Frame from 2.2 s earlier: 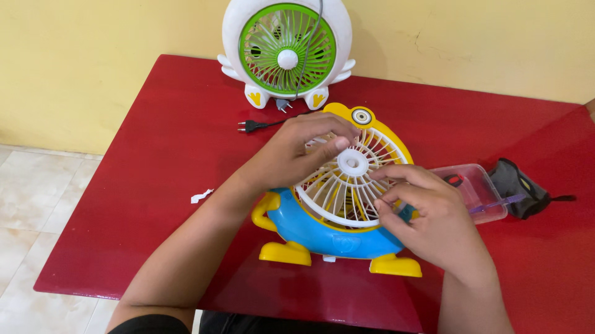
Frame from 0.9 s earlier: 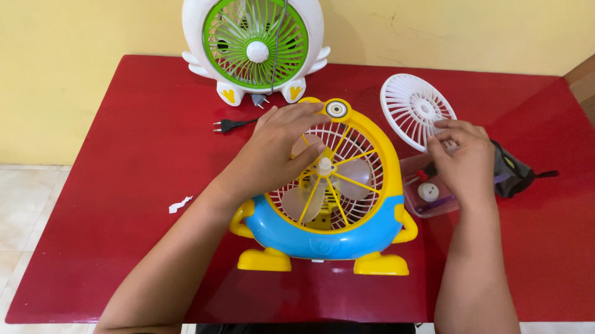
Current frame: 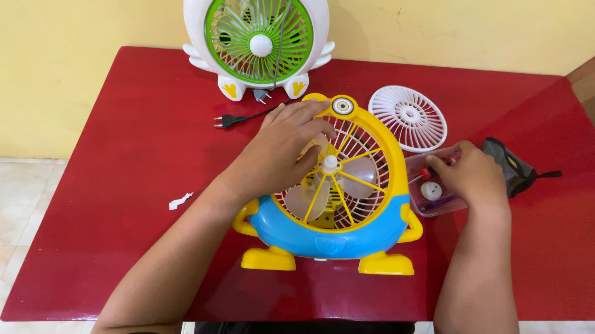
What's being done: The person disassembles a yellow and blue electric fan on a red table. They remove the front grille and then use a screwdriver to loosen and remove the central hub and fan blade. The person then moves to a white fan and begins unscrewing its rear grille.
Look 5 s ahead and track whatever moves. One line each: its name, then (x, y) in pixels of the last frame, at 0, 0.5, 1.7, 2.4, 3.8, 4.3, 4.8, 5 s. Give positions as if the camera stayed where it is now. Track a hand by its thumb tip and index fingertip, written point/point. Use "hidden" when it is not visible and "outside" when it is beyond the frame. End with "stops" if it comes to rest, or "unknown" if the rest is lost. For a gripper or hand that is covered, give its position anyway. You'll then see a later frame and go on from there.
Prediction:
red and black screwdriver: (431, 171) (444, 168) hidden (305, 86) (327, 98) (340, 96) (337, 94) (337, 92)
left hand: (316, 151)/(329, 135) (320, 171)/(333, 155) (332, 174)/(331, 157) stops
right hand: (430, 161)/(450, 159) (455, 151)/(473, 135) (383, 103)/(418, 74) (377, 112)/(416, 74) (369, 128)/(403, 82) (380, 110)/(395, 62) (366, 119)/(401, 66) (375, 113)/(409, 57)

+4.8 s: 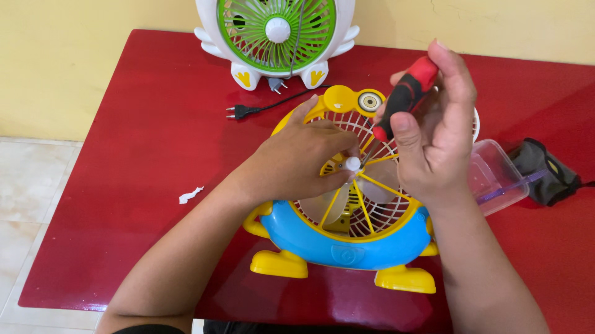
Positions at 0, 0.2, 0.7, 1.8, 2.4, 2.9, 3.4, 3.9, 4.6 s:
red and black screwdriver: (402, 104) (398, 100) (405, 105) (396, 110) (404, 112) (412, 107) (423, 111) stops
right hand: (394, 119)/(440, 58) (406, 113)/(452, 48) (386, 133)/(435, 71) (393, 131)/(423, 73) (391, 138)/(434, 79) (422, 119)/(448, 66) (435, 119)/(463, 76) (441, 117)/(467, 69) (421, 116)/(463, 64)

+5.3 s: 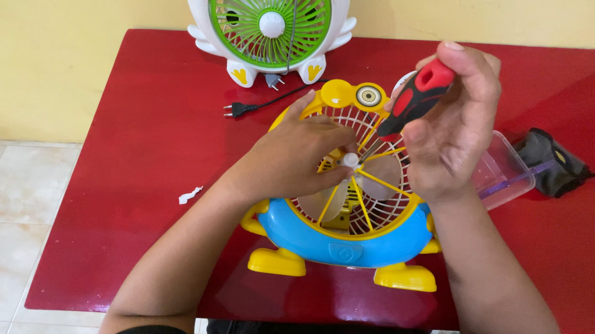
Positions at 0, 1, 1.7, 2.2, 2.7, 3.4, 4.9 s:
red and black screwdriver: (413, 101) (413, 91) (420, 90) (420, 87) (424, 93) (418, 96) (423, 92)
right hand: (408, 117)/(445, 53) (424, 105)/(464, 43) (413, 94)/(462, 40) (418, 97)/(469, 33) (408, 104)/(463, 52) (411, 110)/(461, 52) (419, 106)/(473, 47)

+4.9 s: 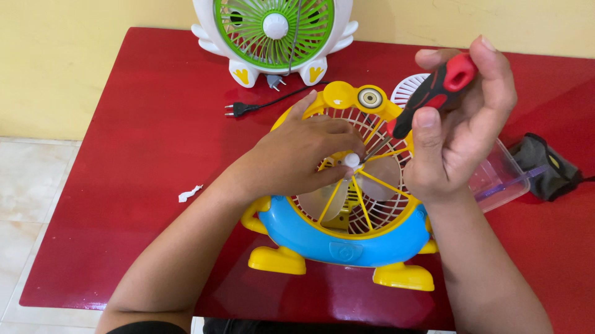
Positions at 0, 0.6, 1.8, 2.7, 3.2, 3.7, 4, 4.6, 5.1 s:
red and black screwdriver: (427, 98) (409, 106) (426, 103) (424, 103) (419, 97) (418, 94) (416, 93) (423, 94) (444, 96)
right hand: (422, 111)/(477, 56) (403, 117)/(451, 65) (418, 115)/(476, 67) (405, 114)/(469, 56) (396, 112)/(468, 40) (390, 110)/(468, 47) (404, 105)/(467, 47) (411, 109)/(473, 55) (414, 117)/(469, 55)

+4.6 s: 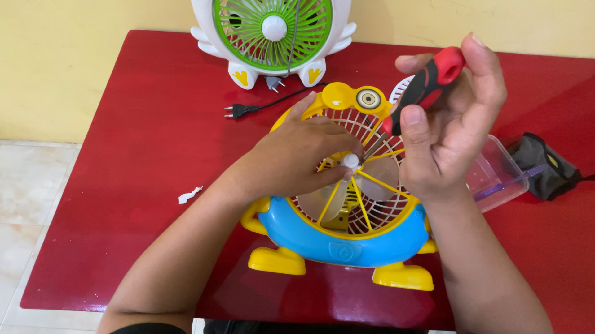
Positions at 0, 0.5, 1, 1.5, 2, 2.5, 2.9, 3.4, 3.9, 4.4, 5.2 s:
red and black screwdriver: (421, 94) (441, 96) (373, 146) (371, 148) (462, 117) (450, 126) (456, 108) (479, 100) (451, 118) (394, 125) (383, 127)
left hand: (350, 176)/(357, 158) (347, 175)/(353, 159) (346, 174)/(349, 141) (346, 172)/(350, 135) (349, 169)/(344, 148) (349, 168)/(344, 151) (352, 169)/(346, 150) (353, 166)/(348, 148) (345, 171)/(345, 141) (338, 169)/(349, 143) (337, 171)/(351, 137)
right hand: (409, 109)/(471, 55) (411, 118)/(466, 55) (359, 175)/(370, 147) (361, 171)/(364, 145) (438, 146)/(454, 121) (451, 152)/(456, 128) (435, 126)/(457, 103) (484, 121)/(480, 82) (460, 146)/(467, 97) (380, 152)/(403, 107) (362, 155)/(381, 108)

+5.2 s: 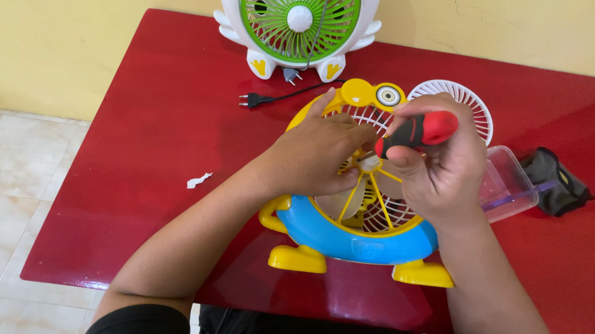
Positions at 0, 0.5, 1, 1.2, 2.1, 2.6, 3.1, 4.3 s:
red and black screwdriver: (412, 135) (410, 127) (406, 119) (403, 121) (405, 108) (405, 106) (408, 107) (397, 114)
left hand: (352, 174)/(370, 141) (352, 175)/(366, 150) (352, 175)/(374, 136) (352, 175)/(371, 138) (377, 151)/(388, 124) (379, 150)/(377, 123) (386, 152)/(373, 121) (381, 158)/(377, 141)
right hand: (390, 161)/(410, 115) (391, 150)/(459, 99) (411, 141)/(438, 90) (413, 139)/(434, 85) (421, 130)/(442, 65) (393, 134)/(457, 71) (387, 139)/(448, 76) (374, 147)/(431, 86)

